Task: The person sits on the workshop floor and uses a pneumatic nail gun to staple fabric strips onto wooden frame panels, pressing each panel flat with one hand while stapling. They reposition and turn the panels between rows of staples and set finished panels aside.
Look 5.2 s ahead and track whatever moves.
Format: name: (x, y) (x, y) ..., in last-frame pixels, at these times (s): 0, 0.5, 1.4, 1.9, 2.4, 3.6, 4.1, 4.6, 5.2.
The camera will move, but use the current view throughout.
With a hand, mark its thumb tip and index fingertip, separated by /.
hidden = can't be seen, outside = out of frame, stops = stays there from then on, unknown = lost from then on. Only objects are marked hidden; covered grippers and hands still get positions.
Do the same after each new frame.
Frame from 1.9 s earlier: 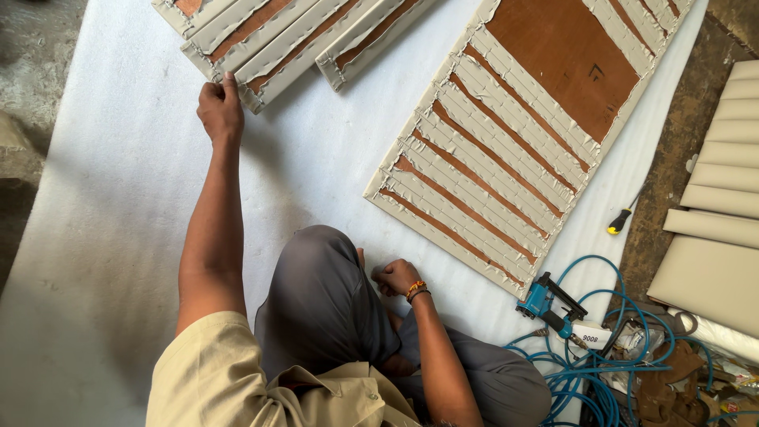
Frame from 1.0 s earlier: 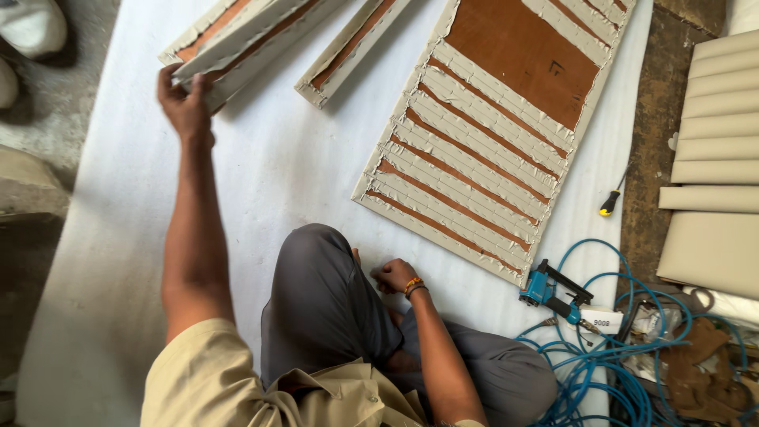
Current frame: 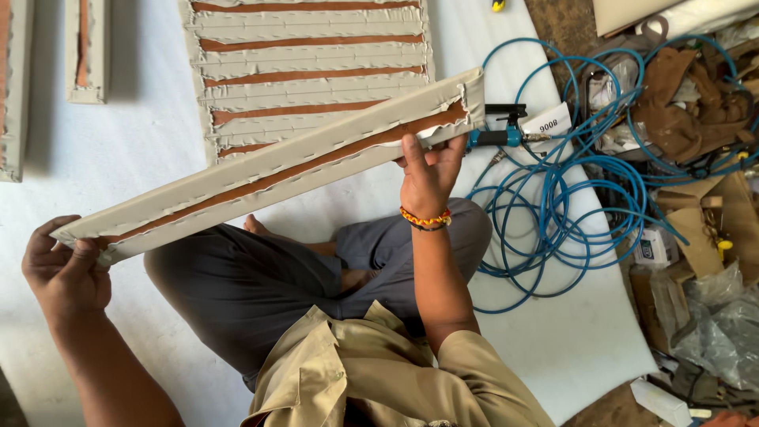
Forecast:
narrow fabric-wrapped wooden slat: (282, 170) (297, 168) (332, 182) (337, 187) (333, 186) (332, 187) (349, 173) stops
left hand: (89, 238)/(80, 234) (102, 208)/(93, 195) (233, 173)/(197, 173) (235, 187)/(189, 176) (339, 182)/(317, 143) (398, 195)/(401, 155) (393, 198)/(398, 157) (391, 192)/(397, 156) (392, 191)/(398, 155)
right hand: (409, 138)/(442, 108) (449, 149)/(491, 114) (443, 164)/(445, 164) (445, 164)/(444, 164) (444, 164)/(441, 164) (443, 169)/(442, 172) (442, 170)/(448, 156) stops

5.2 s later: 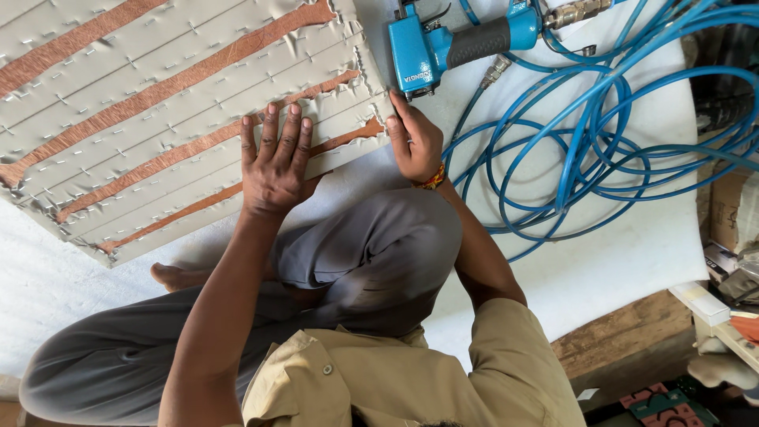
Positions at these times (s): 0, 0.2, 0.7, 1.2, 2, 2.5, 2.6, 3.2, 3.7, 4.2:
narrow fabric-wrapped wooden slat: (237, 191) (237, 190) (237, 190) (238, 189) (229, 196) (224, 198) (224, 198) (223, 198) (253, 167) (264, 143)
blue pneumatic staple gun: (459, 39) (459, 39) (459, 39) (459, 39) (463, 88) (432, 100) (434, 99) (429, 97) (398, 68) (284, 67)
left hand: (325, 160)/(308, 116) (322, 157)/(307, 116) (317, 154)/(305, 116) (322, 150)/(306, 114) (313, 149)/(319, 112) (322, 141)/(327, 105) (322, 141)/(327, 104) (322, 140)/(327, 105) (344, 129)/(337, 82) (352, 162)/(331, 90)
right hand: (393, 117)/(394, 92) (393, 123)/(395, 99) (391, 124)/(392, 98) (426, 114)/(423, 98) (479, 96)/(474, 54) (456, 114)/(444, 74) (456, 114)/(445, 74) (456, 105)/(446, 68) (433, 82)/(428, 30) (343, 72)/(315, 22)

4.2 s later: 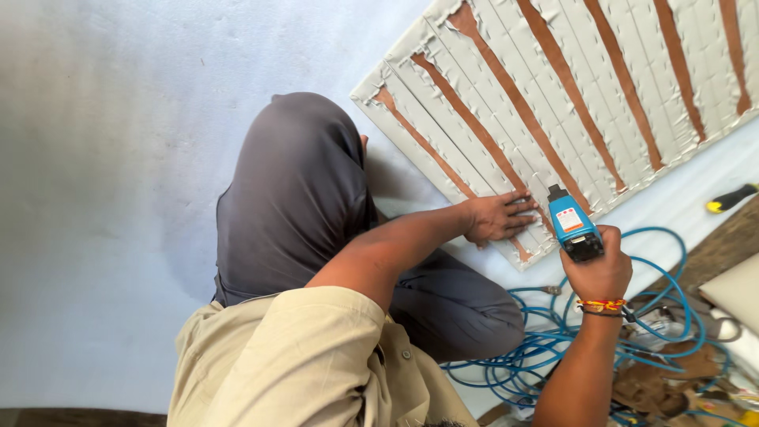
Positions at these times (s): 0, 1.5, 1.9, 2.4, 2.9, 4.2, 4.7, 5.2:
narrow fabric-wrapped wooden slat: (444, 168) (428, 149) (443, 163) (429, 153) (429, 152) (442, 163) (449, 158) (429, 178)
blue pneumatic staple gun: (572, 224) (519, 105) stops
left hand: (475, 247)/(526, 224) (384, 91)/(386, 69) (381, 91)/(383, 75) (382, 92)/(382, 78) (384, 85)/(380, 81) (378, 90)/(366, 79) (371, 81)/(359, 81) (357, 77)/(344, 76)
right hand: (564, 245)/(594, 233) (454, 148)/(466, 128) (398, 107)/(417, 81) (406, 67)/(388, 44) (405, 68)/(392, 43) (401, 117)/(404, 88) (395, 121)/(408, 95) (509, 250)/(518, 251)

